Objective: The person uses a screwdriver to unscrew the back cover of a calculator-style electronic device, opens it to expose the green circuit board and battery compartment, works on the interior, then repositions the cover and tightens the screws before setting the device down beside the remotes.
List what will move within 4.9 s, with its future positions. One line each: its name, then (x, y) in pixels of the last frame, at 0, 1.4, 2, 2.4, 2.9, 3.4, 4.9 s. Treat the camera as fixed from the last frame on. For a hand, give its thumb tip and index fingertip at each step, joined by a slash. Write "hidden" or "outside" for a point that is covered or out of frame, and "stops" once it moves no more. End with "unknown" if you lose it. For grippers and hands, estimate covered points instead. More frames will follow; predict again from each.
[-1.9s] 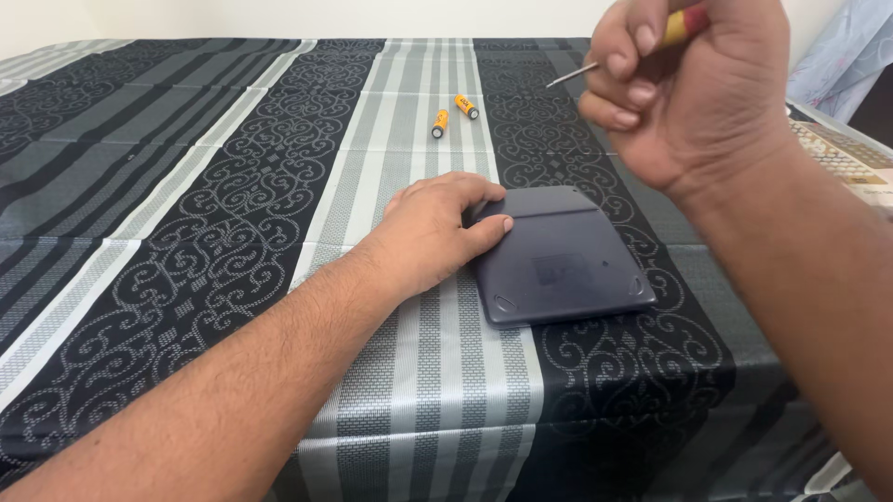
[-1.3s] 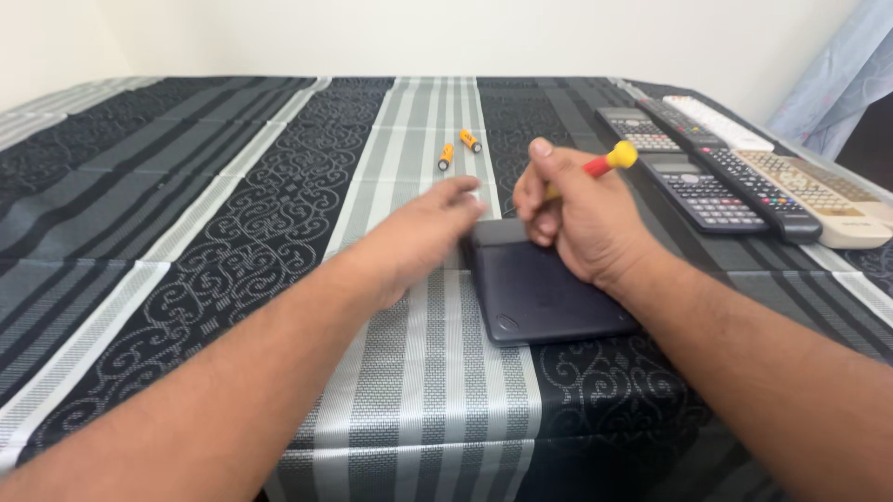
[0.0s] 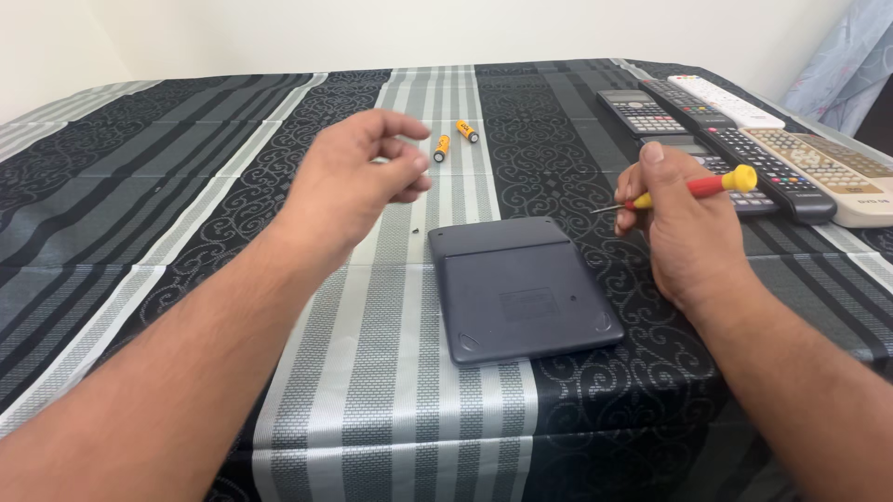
dark gray calculator: (522, 289) (522, 289) (522, 289) (522, 289) (522, 289) (522, 289) (499, 272)
red and yellow screwdriver: (684, 191) (646, 164) (648, 145) (602, 143) (605, 150) (606, 150) (552, 138)
left hand: (420, 158)/(425, 139) (529, 175)/(541, 159) (533, 191)/(547, 162) (524, 198)/(538, 154) (525, 197)/(540, 156) (527, 197)/(540, 158) (519, 202)/(532, 128)
right hand: (652, 144)/(635, 187) (633, 163)/(631, 148) (634, 143)/(628, 134) (591, 148)/(608, 113) (594, 154)/(610, 123) (594, 156)/(608, 126) (538, 139)/(551, 128)

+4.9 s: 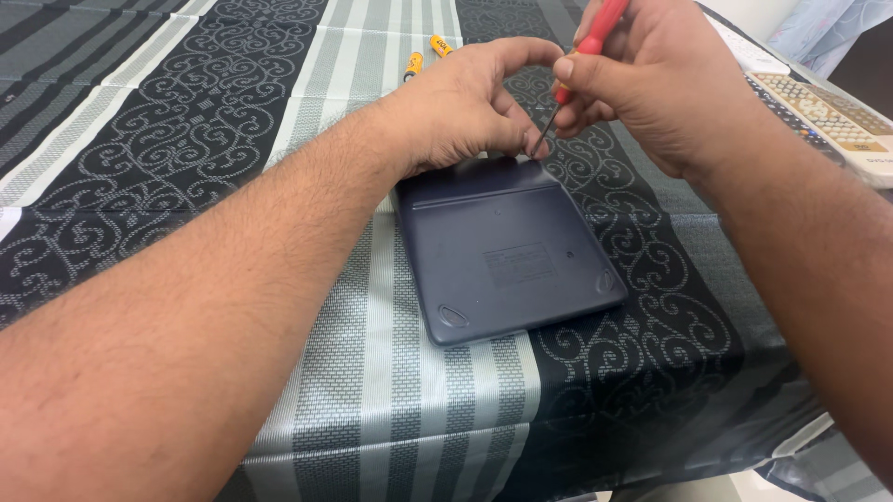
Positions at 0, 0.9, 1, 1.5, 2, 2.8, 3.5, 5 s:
dark gray calculator: (507, 247) (506, 247) (506, 246) (505, 248) (504, 248) (536, 248) (490, 275) (521, 246)
red and yellow screwdriver: (580, 63) (572, 59) (570, 59) (566, 58) (566, 63) (574, 83) (613, 115) (608, 258)
left hand: (528, 150)/(550, 49) (534, 151)/(549, 71) (535, 151)/(553, 73) (536, 149)/(552, 120) (546, 136)/(549, 139) (606, 304)/(494, 197) (559, 352)/(521, 199) (502, 286)/(498, 190)
right hand: (563, 63)/(581, 49) (545, 76)/(560, 59) (545, 75)/(560, 59) (540, 78)/(564, 53) (573, 3)/outside (581, 62)/(565, 64) (623, 109)/(617, 100) (601, 266)/(551, 207)

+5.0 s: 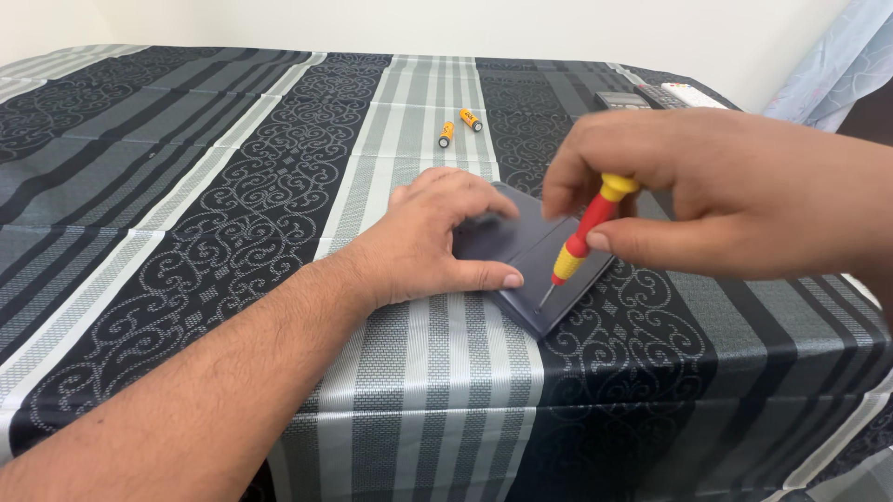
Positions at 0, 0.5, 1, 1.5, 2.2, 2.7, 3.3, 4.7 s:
red and yellow screwdriver: (579, 243) (541, 232) (505, 237) (491, 228) (490, 231) (495, 235) (492, 232) (507, 229)
tiny dark screw: hidden (496, 289) (477, 301) (477, 300) (473, 295) stops
left hand: (517, 286)/(514, 218) (495, 246)/(525, 228) (479, 256)/(504, 249) (480, 255)/(508, 242) (480, 251)/(495, 247) (481, 251)/(498, 243) (476, 246)/(488, 247) (403, 214)/(404, 209)
right hand: (573, 245)/(545, 214) (554, 229)/(527, 209) (482, 243)/(467, 227) (463, 238)/(482, 217) (485, 231)/(488, 214) (484, 241)/(486, 220) (487, 223)/(505, 211) (496, 235)/(526, 217)

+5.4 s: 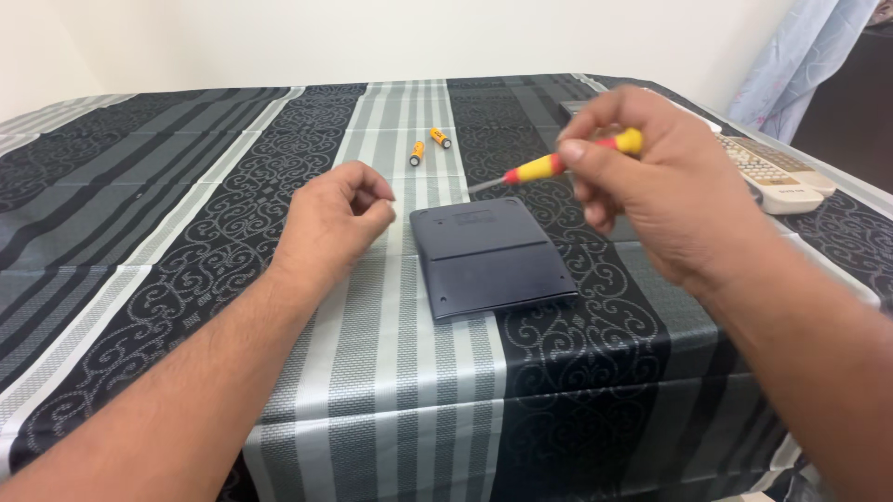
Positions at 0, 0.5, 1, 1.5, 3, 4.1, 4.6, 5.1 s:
dark gray calculator: (490, 257) (490, 257) (490, 257) (455, 229) (464, 228) (483, 275) stops
red and yellow screwdriver: (555, 163) (549, 229) (607, 220) (614, 195) (557, 209) (547, 223) stops
tiny dark screw: hidden (495, 227) (533, 261) hidden hidden (524, 302) (523, 304) (518, 298)
left hand: (388, 209)/(389, 208) (489, 232)/(494, 228) (531, 259)/(526, 258) (538, 288)/(519, 283) (535, 296)/(508, 292) (520, 339)/(534, 257) (521, 332)/(516, 241) (516, 323)/(507, 246)
right hand: (569, 146)/(564, 143) (566, 232)/(563, 225) (648, 190)/(629, 199) (638, 168)/(633, 146) (563, 183)/(551, 144) (541, 209)/(535, 184) (523, 231)/(514, 216) (541, 219)/(537, 211)

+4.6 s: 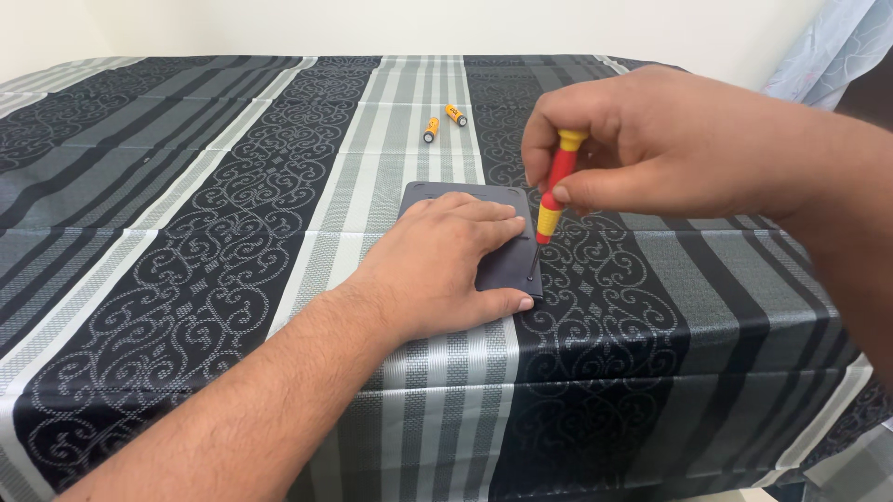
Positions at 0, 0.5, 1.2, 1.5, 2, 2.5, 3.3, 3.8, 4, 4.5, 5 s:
left hand: (527, 309)/(523, 217) (522, 300)/(514, 221) stops
right hand: (533, 202)/(523, 187) (551, 192)/(546, 184) (546, 165)/(576, 157) (547, 153)/(542, 133) (555, 185)/(571, 172) (567, 188)/(569, 169) (550, 187)/(574, 179) (564, 192)/(578, 185) (545, 197)/(581, 178) (543, 191)/(587, 174) (548, 184)/(545, 160)

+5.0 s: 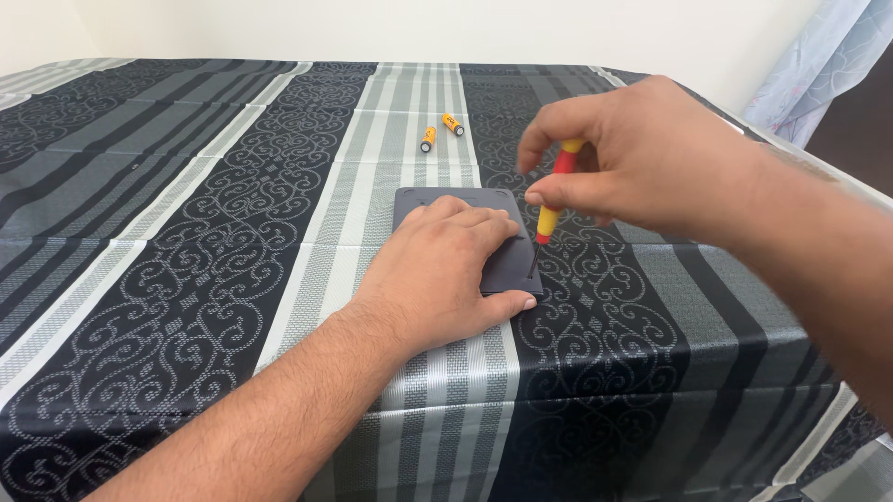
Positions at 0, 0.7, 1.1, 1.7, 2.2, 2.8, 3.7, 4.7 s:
dark gray calculator: (487, 254) (483, 253) (487, 254) (488, 254) (489, 255) (490, 255) (512, 223) (469, 246)
red and yellow screwdriver: (551, 206) (555, 210) (540, 213) (551, 206) (551, 209) (556, 215) (613, 180) (566, 241)
tiny dark screw: (530, 278) (524, 275) (528, 277) (529, 277) (532, 279) (531, 280) (529, 251) (529, 251)
left hand: (527, 307)/(515, 227) (525, 305)/(510, 225) (527, 310)/(513, 228) (528, 309)/(516, 228) (528, 311)/(516, 228) (530, 308)/(515, 224) (536, 267)/(506, 233) (431, 143)/(433, 129)
right hand: (551, 196)/(548, 172) (545, 204)/(571, 178) (523, 207)/(551, 183) (538, 193)/(562, 182) (541, 195)/(556, 197) (549, 206)/(572, 194) (637, 167)/(636, 179) (492, 159)/(492, 141)

